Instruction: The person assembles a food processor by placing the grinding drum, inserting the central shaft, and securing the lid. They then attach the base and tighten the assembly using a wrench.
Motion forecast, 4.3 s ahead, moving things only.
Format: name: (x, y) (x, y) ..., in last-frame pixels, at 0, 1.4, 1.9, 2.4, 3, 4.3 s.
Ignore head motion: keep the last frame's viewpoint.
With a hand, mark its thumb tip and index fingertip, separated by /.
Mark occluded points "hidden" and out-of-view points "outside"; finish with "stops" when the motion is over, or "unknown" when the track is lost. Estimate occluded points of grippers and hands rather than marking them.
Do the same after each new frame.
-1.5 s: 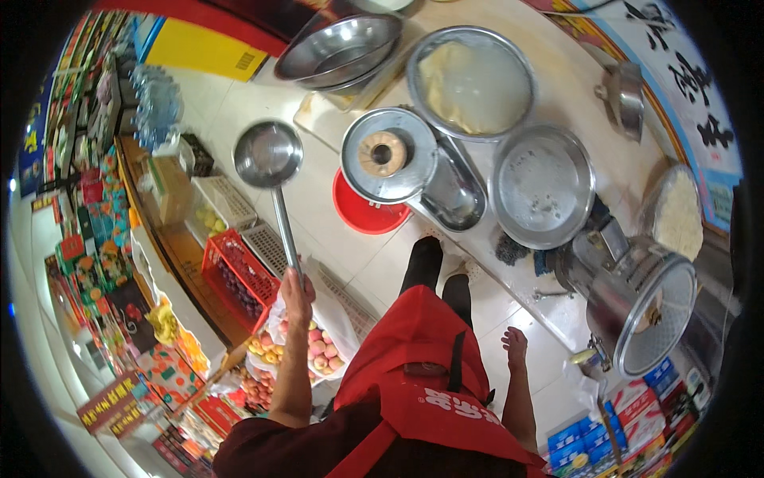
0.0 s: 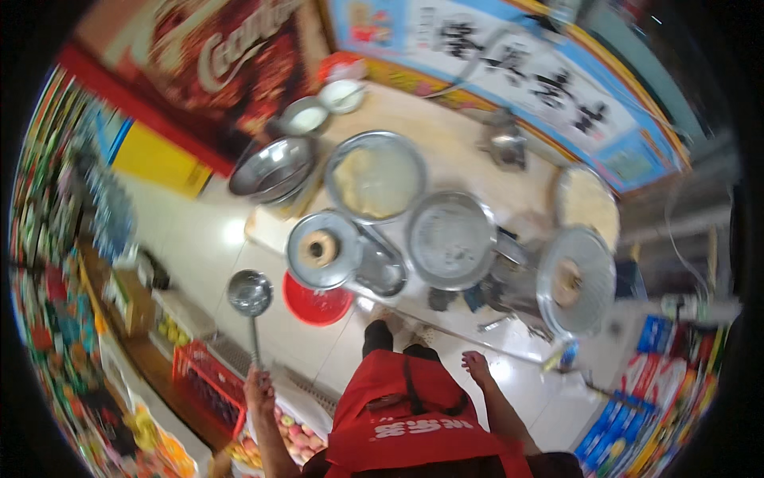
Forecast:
long-handled steel ladle: (251, 306) (606, 255) (623, 216) (579, 137) (441, 154) (444, 159)
steel grinder body with spout: (529, 277) (529, 277) (529, 277) (529, 277) (521, 297) (511, 281)
left hand: (254, 368)/(256, 366) (500, 277)/(507, 245) (529, 252)/(536, 215) (462, 209)/(462, 172) (397, 180)/(399, 183) (493, 235)/(490, 234)
right hand: (464, 356)/(461, 354) (455, 400)/(453, 396) (455, 402)/(453, 398) (462, 401)/(460, 397) (585, 315)/(600, 310) (590, 301)/(597, 290)

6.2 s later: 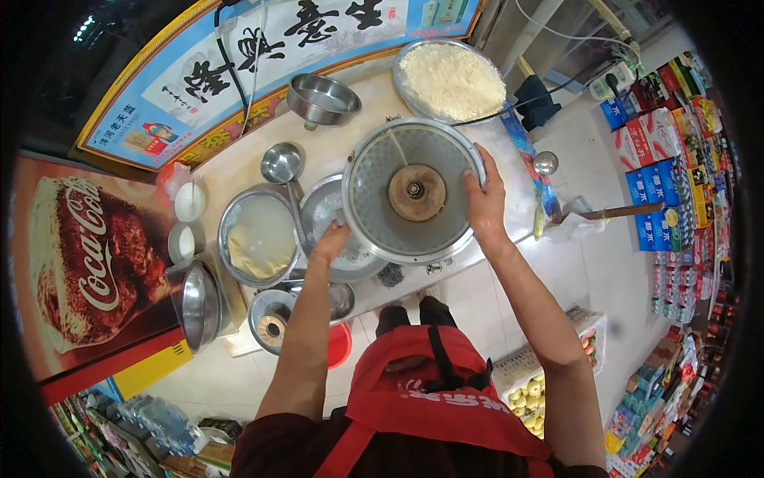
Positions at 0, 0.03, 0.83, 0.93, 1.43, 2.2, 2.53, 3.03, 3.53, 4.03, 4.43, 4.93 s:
steel grinder body with spout: (403, 245) (404, 245) (403, 248) (409, 248) (435, 239) (444, 234) (443, 233) (445, 233) (461, 238) (469, 234) stops
conical mesh filter drum: (414, 190) (415, 190) (412, 191) (418, 190) (450, 181) (459, 179) (461, 178) (457, 178) (459, 180) (446, 185) (439, 188) (454, 182)
round tan grinding stone: (417, 192) (417, 193) (415, 193) (420, 192) (447, 185) (454, 183) (455, 182) (451, 181) (454, 183) stops
small metal nut: (415, 190) (415, 189) (412, 190) (418, 188) (452, 180) (460, 178) (462, 176) (457, 176) (460, 178) stops
left hand: (349, 220)/(353, 222) (351, 221)/(353, 221) (328, 217)/(332, 217) (339, 214)/(343, 216) (355, 204)/(358, 202) (366, 212)/(375, 213) (339, 208)/(340, 210) (390, 168)/(371, 136) (413, 166)/(414, 135) (408, 164)/(400, 133) stops
right hand: (468, 172)/(476, 146) (468, 172)/(477, 146) (464, 172)/(474, 147) (468, 171)/(477, 147) (498, 166)/(501, 146) (505, 164)/(508, 145) (508, 163)/(510, 144) (503, 162)/(504, 144) (514, 162)/(502, 150) (451, 256)/(453, 255) (446, 249)/(450, 251) (501, 260)/(496, 262)

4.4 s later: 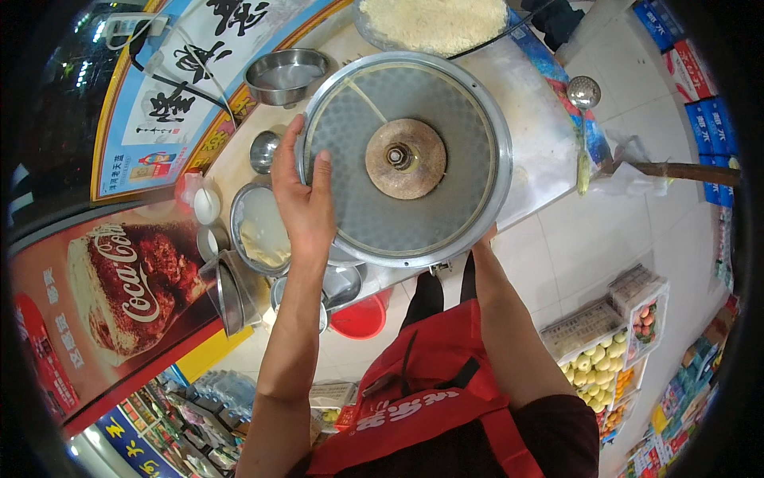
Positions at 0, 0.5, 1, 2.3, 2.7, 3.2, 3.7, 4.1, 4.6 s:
steel grinder body with spout: (394, 251) (395, 254) (399, 265) (399, 265) (399, 265) (332, 237) (334, 218) (330, 211) (330, 206)
open-ended steel wrench: hidden (538, 210) (499, 177) (443, 157) (434, 165) (434, 164) (445, 153) (436, 162) (445, 121)
small metal nut: (398, 155) (400, 156) (396, 155) (396, 155) (396, 155) (400, 154) (407, 150) (408, 151) (416, 149)
left hand: (325, 154)/(301, 122) (334, 150)/(308, 116) (357, 177)/(339, 141) (371, 180)/(334, 140) (387, 198)/(335, 160) (439, 242)/(432, 220) (450, 229)/(427, 229) (448, 232)/(427, 234) (444, 237)/(421, 243)
right hand: (472, 209)/(478, 212) (533, 227)/(527, 229) (523, 213)/(521, 182) (473, 188)/(462, 156) (468, 195)/(459, 169) (471, 205)/(454, 166) (487, 177)/(466, 149) (470, 211)/(450, 163) (462, 121)/(455, 89)

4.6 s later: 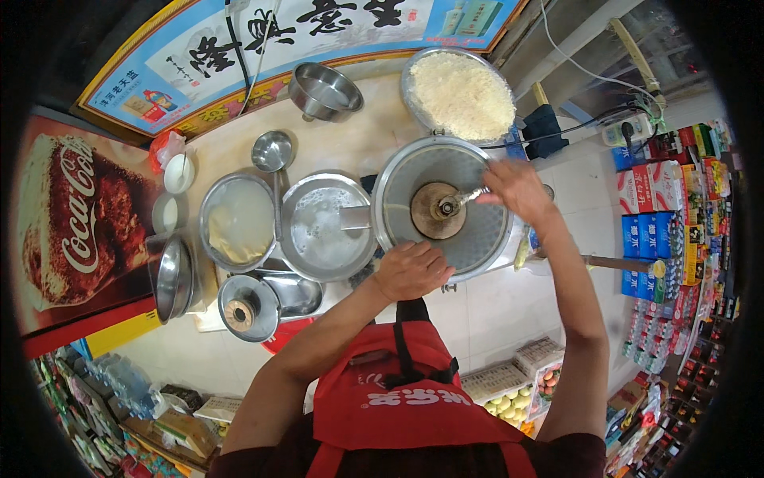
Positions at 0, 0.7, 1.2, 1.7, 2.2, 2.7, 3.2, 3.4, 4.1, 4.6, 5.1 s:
steel grinder body with spout: (380, 225) (383, 223) (383, 227) (382, 232) (384, 231) (428, 274) stops
conical mesh filter drum: (443, 208) (439, 200) (452, 185) (453, 184) (438, 189) (435, 189) (435, 191) (431, 190) (429, 191) (425, 189) (423, 188)
open-ended steel wrench: (470, 196) (419, 126) (407, 140) (395, 153) (448, 228) (450, 218) (481, 199) (488, 175) (475, 184) stops
small metal nut: (448, 207) hidden hidden hidden (445, 211) (443, 205) (443, 205) (442, 205) (440, 202) (434, 199) (434, 199)
left hand: (447, 270)/(432, 270) (442, 259)/(428, 262) (445, 253)/(437, 245) (447, 254)/(441, 244) (411, 277)/(422, 253) (409, 232)/(382, 196) (405, 189)/(406, 167) (435, 206)/(443, 191) (441, 210)/(441, 193) (417, 215)/(420, 191) (431, 200)/(432, 184)
right hand: (481, 200)/(485, 179) (423, 140)/(417, 113) (423, 146)/(425, 120) (414, 171)/(407, 154) (456, 266)/(450, 260) (455, 246)/(453, 232) (494, 218)/(492, 198) (491, 207)/(495, 185) (476, 215)/(486, 195) stops

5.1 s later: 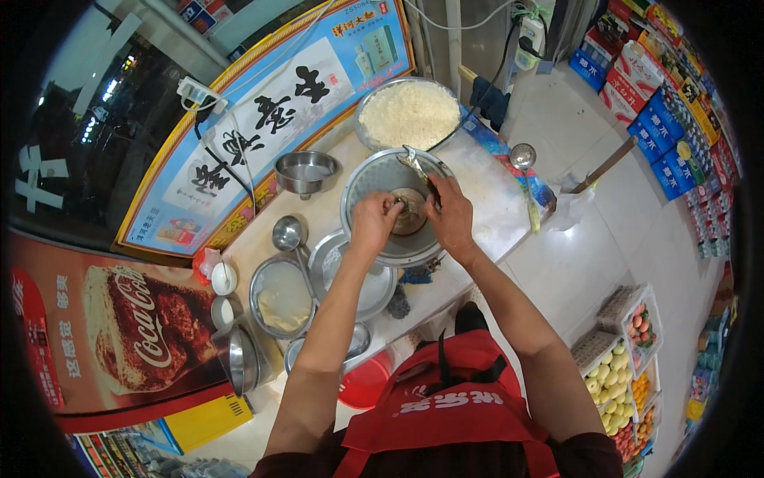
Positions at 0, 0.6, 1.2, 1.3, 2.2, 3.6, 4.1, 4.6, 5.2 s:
conical mesh filter drum: (400, 204) (398, 206) (397, 206) (397, 206) (384, 246) (408, 208) (402, 196) (406, 196) (410, 201)
round tan grinding stone: (408, 212) (408, 212) (408, 212) (408, 212) (408, 212) (404, 211) (397, 199) stops
open-ended steel wrench: (421, 172) (423, 170) (430, 163) (443, 161) hidden (428, 289) stops
small metal nut: (400, 206) (401, 205) (383, 195) (381, 208) hidden (420, 288) stops
left hand: (396, 208)/(391, 195) (404, 218)/(400, 197) (397, 207)/(388, 189) (396, 222)/(388, 201) (419, 321)/(410, 313) (364, 225)/(347, 244) (340, 208)/(335, 220) (357, 211)/(348, 205) (358, 221)/(347, 212)
right hand: (431, 199)/(431, 178) (433, 197)/(433, 175) (437, 190)/(438, 171) (449, 188)/(447, 169) (431, 311)/(433, 306) (447, 192)/(453, 168) (454, 178)/(457, 157) (449, 184)/(451, 155) (405, 220)/(407, 200)

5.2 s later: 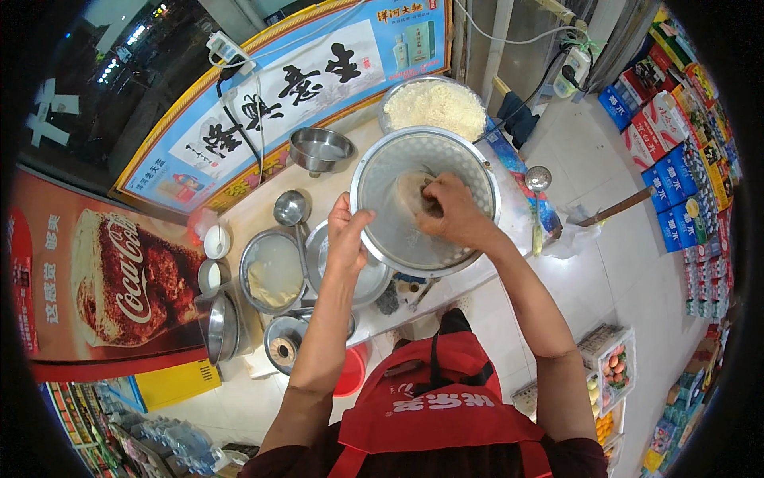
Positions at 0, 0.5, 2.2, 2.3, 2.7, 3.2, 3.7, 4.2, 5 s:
round tan grinding stone: (414, 198) (530, 178) (556, 254) (557, 254) (555, 257) (560, 262) (550, 260) (545, 260) (512, 257)
left hand: (372, 211)/(363, 201) (362, 212)/(357, 194) (382, 259)/(391, 238) (366, 243)/(372, 219) (438, 274)/(442, 250) (402, 269)/(401, 251) (409, 238)/(407, 231) (429, 238)/(430, 221) (439, 253)/(445, 237)
right hand: (420, 220)/(425, 201) (571, 186)/(537, 166) (576, 261)/(562, 248) (577, 261)/(563, 249) (577, 263)/(563, 252) (581, 270)/(567, 257) (571, 267)/(556, 255) (565, 266)/(550, 255) (537, 266)/(513, 253)

